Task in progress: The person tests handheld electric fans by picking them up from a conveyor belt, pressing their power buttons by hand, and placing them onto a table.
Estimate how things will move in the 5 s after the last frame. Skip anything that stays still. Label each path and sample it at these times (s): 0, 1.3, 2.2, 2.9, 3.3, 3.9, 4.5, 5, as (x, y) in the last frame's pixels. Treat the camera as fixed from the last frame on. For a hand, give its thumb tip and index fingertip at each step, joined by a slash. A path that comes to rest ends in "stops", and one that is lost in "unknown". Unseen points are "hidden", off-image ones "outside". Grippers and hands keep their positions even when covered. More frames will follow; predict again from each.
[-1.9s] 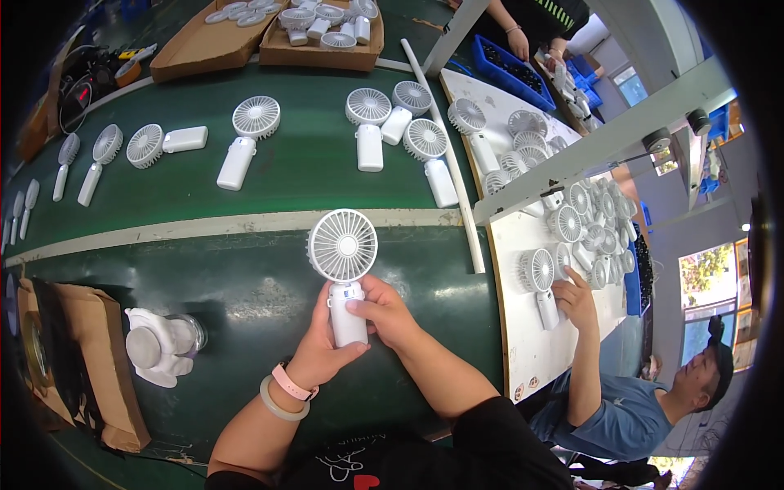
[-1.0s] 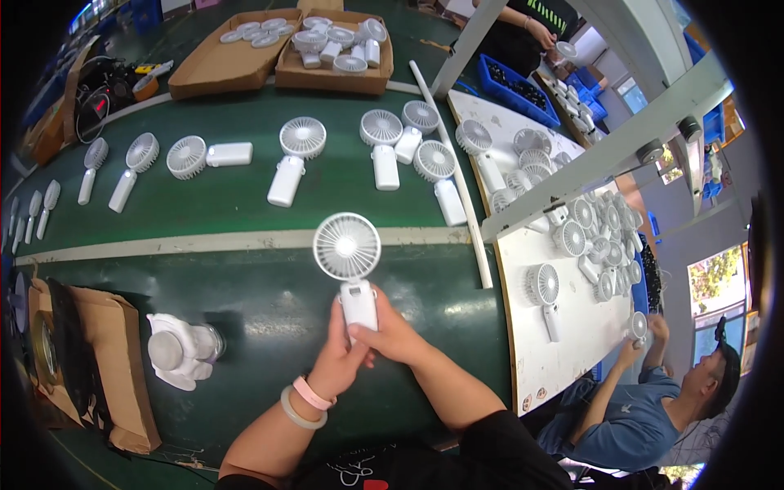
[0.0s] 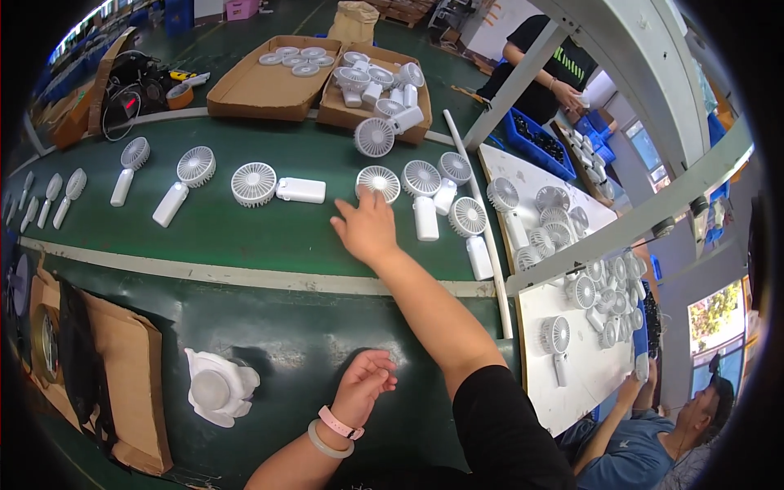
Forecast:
white handheld fan: (387, 130) (359, 101) stops
white handheld fan: (276, 187) (312, 189) (431, 326) (410, 310) (351, 330) (360, 335) (378, 339) (388, 338)
white handheld fan: (376, 200) (376, 200) (376, 200) (376, 200) (376, 200) (416, 264) (430, 308) (440, 305)
left hand: (384, 372)/(386, 355) (386, 377)/(388, 362) (381, 375)/(365, 341) (383, 376)/(367, 339) (379, 381)/(345, 336) (369, 391)/(368, 335) (364, 361)/(380, 347) (345, 352)/(376, 342)
right hand: (340, 217)/(344, 202) (324, 225)/(329, 185) (416, 323)/(383, 310) (386, 334)/(374, 317) (379, 338)/(374, 313) (432, 280)/(410, 266) (445, 324)/(404, 309) (442, 318)/(402, 310)

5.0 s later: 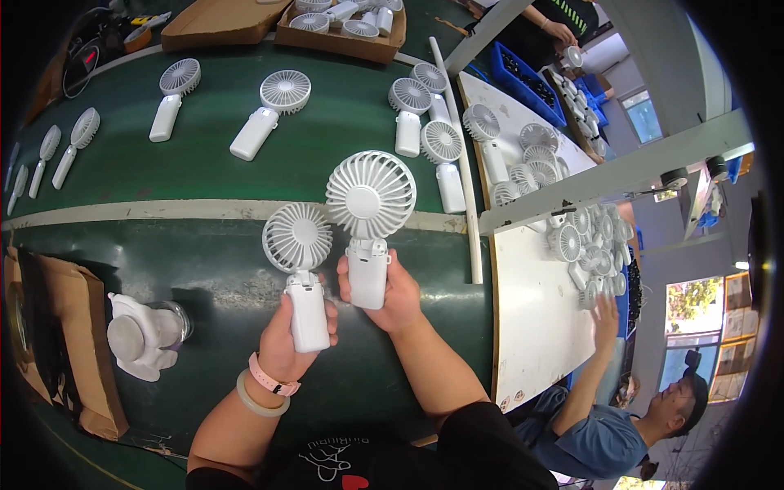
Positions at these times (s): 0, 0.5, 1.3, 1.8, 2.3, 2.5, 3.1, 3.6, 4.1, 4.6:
white handheld fan: (303, 272) (291, 275) (276, 275) (278, 277) (272, 273) (274, 278) (276, 296) stops
white handheld fan: (370, 228) (359, 238) (363, 238) (364, 244) (307, 259) (308, 266) (314, 273) (299, 268) (290, 267) (291, 266)
white handheld fan: (273, 110) (273, 110) (273, 110) (273, 110) (273, 110) (273, 110) (408, 156) (395, 249) (408, 247) (404, 248)
left hand: (281, 292)/(319, 279) (311, 324)/(300, 280) (310, 315)/(301, 286) (311, 318)/(301, 289) (269, 300)/(298, 279) (262, 304)/(306, 280) (294, 349)/(327, 299) (303, 343)/(313, 284) (297, 339)/(307, 282) (298, 335)/(310, 281)
right hand: (396, 253)/(349, 241) (357, 266)/(351, 244) (352, 274)/(352, 239) (359, 265)/(351, 249) (331, 281)/(325, 263) (334, 196)/(339, 174) (395, 225)/(405, 175) (368, 272)/(365, 249) stops

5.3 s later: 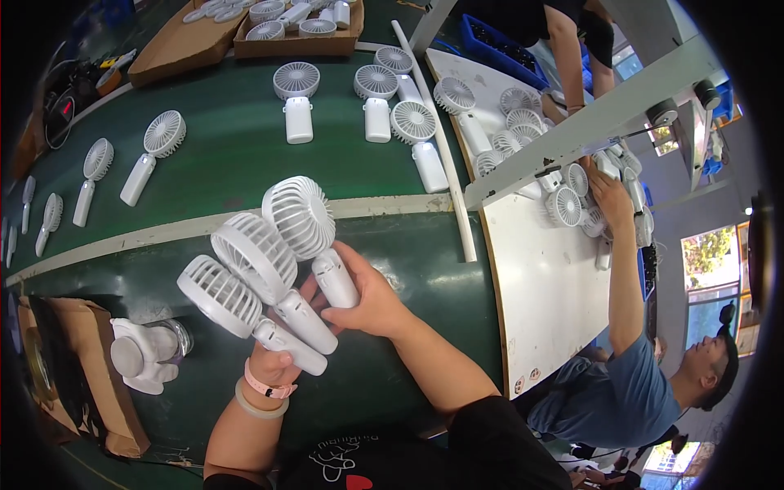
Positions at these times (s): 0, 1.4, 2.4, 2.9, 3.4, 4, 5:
white handheld fan: (250, 318) (371, 285) (415, 290) (527, 262) (537, 253) stops
white handheld fan: (273, 283) (339, 253) (385, 261) (538, 244) (544, 233) stops
white handheld fan: (311, 240) (303, 255) (353, 263) (554, 240) (555, 220) stops
white handheld fan: (296, 98) (296, 98) (296, 98) (296, 98) (326, 84) (308, 141) (304, 197)
left hand: (291, 357)/(301, 272) (341, 351)/(289, 277) (346, 340)/(353, 339) (346, 345)/(352, 331) (352, 347)/(355, 326) (349, 347)/(352, 324) (313, 321)/(304, 291)
right hand: (325, 313)/(328, 245) (372, 318)/(317, 272) (420, 313)/(379, 277) (521, 278)/(565, 252) (340, 148)/(356, 117) (366, 170)/(331, 166) (315, 244)/(310, 219)

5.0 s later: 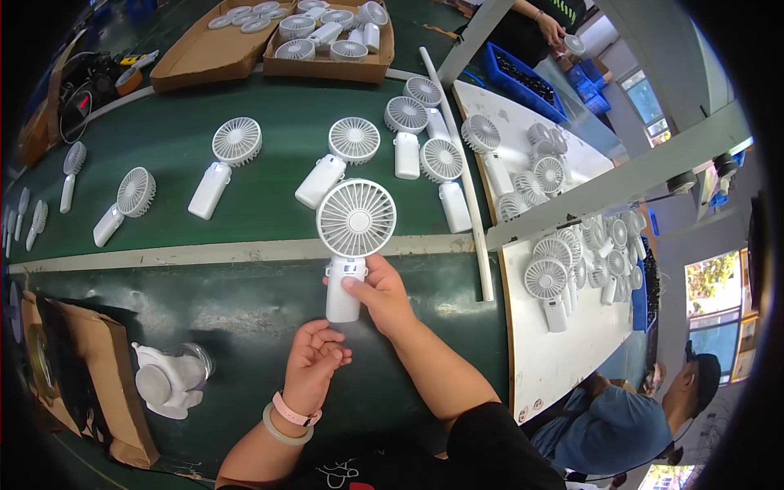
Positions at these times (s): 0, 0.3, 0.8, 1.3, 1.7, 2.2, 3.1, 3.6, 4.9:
white handheld fan: (352, 247) (354, 249) (385, 261) (292, 274) (269, 272) (270, 277) (269, 276) (268, 275) (268, 289)
white handheld fan: (342, 158) (342, 158) (342, 158) (368, 169) (372, 196) (369, 230) (361, 244) (370, 245) (322, 269)
white handheld fan: (228, 163) (228, 163) (228, 163) (228, 163) (228, 163) (228, 163) (228, 163) (228, 163) (386, 177)
left hand: (339, 352)/(330, 323) (338, 349)/(326, 317) (327, 310)/(325, 280) (323, 311)/(316, 283) (316, 316)/(293, 269) (318, 324)/(310, 297) (307, 323)/(301, 280) (304, 323)/(301, 277) (320, 348)/(322, 279)
right hand: (345, 280)/(340, 254) (344, 279)/(338, 255) (368, 290)/(362, 262) (344, 203)/(353, 183) (389, 217)/(373, 205) (394, 251)/(353, 246) (355, 277)/(353, 248) (354, 277)/(360, 240) (385, 225)/(403, 195)

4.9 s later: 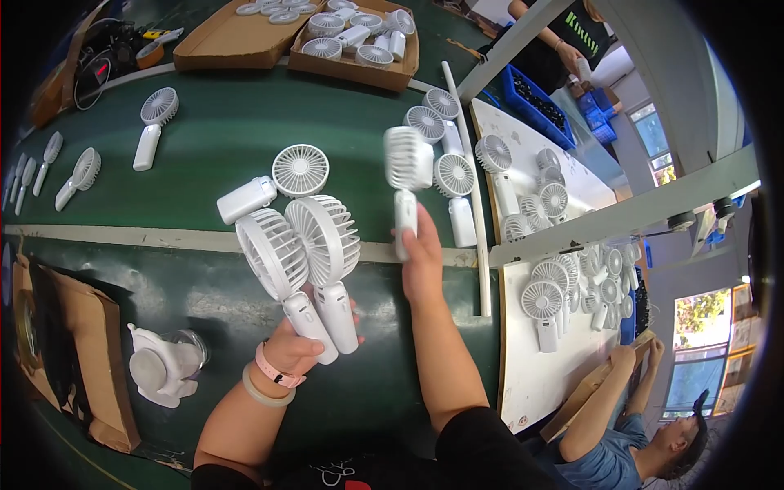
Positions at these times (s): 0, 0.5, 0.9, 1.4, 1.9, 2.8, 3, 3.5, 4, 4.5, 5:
white handheld fan: (287, 285) (285, 282) (284, 282) (279, 289) (378, 303) (423, 272) (430, 318) (503, 348) (547, 270) (549, 278) (549, 278)
white handheld fan: (327, 269) (325, 266) (327, 265) (320, 277) (365, 266) (388, 264) (421, 296) (521, 333) (562, 268) (560, 274) (560, 274)
white handheld fan: (408, 187) (387, 252) (390, 253) (361, 263) (356, 235) (356, 258) (414, 281) (536, 318) (570, 263) (571, 272) (571, 272)
white handheld fan: (278, 181) (278, 181) (278, 181) (278, 181) (278, 181) (278, 181) (278, 181) (278, 181) (278, 181) (278, 181) (368, 177)
left hand: (325, 349)/(331, 280) (331, 343)/(327, 273) (330, 340)/(321, 273) (317, 351)/(339, 281) (361, 355)/(341, 289) (360, 342)/(343, 276) (335, 326)/(341, 294) (332, 311)/(332, 286) (327, 302)/(329, 281) (334, 307)/(337, 288) (339, 317)/(343, 299)
right hand: (396, 233)/(415, 206) (374, 282)/(374, 256) (373, 281)/(376, 253) (367, 299)/(358, 270) (364, 341)/(351, 275) (439, 292)/(368, 273) (423, 358)/(410, 304) (500, 362)/(528, 338) (548, 275)/(569, 269) (417, 300)/(420, 289) (320, 209)/(342, 194)

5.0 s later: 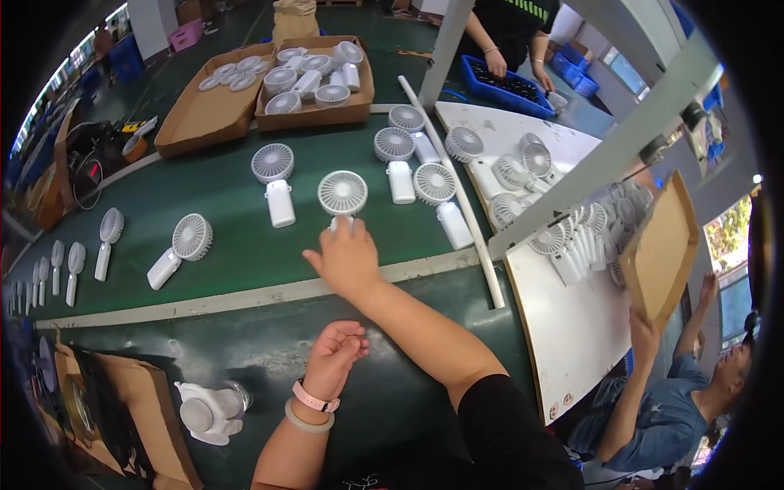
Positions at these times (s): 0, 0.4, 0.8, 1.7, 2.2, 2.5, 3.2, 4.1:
white handheld fan: (343, 213) (371, 250) (379, 260) (358, 283) (356, 284) (357, 284) (323, 305) (302, 314)
white handheld fan: (276, 180) (276, 180) (276, 180) (276, 180) (276, 180) (276, 180) (358, 166) (386, 273)
left hand: (355, 342)/(355, 326) (344, 341)/(343, 321) (344, 343)/(343, 319) (366, 353)/(343, 308) (366, 352)/(343, 308) (369, 351)/(345, 306) (361, 353)/(343, 315) (350, 354)/(338, 331)
right hand: (317, 251)/(332, 232) (401, 257)/(359, 258) (398, 274)/(362, 273) (362, 313)/(354, 292) (363, 315)/(354, 292) (364, 314)/(355, 293) (362, 197)/(371, 168) (421, 287)/(380, 274)

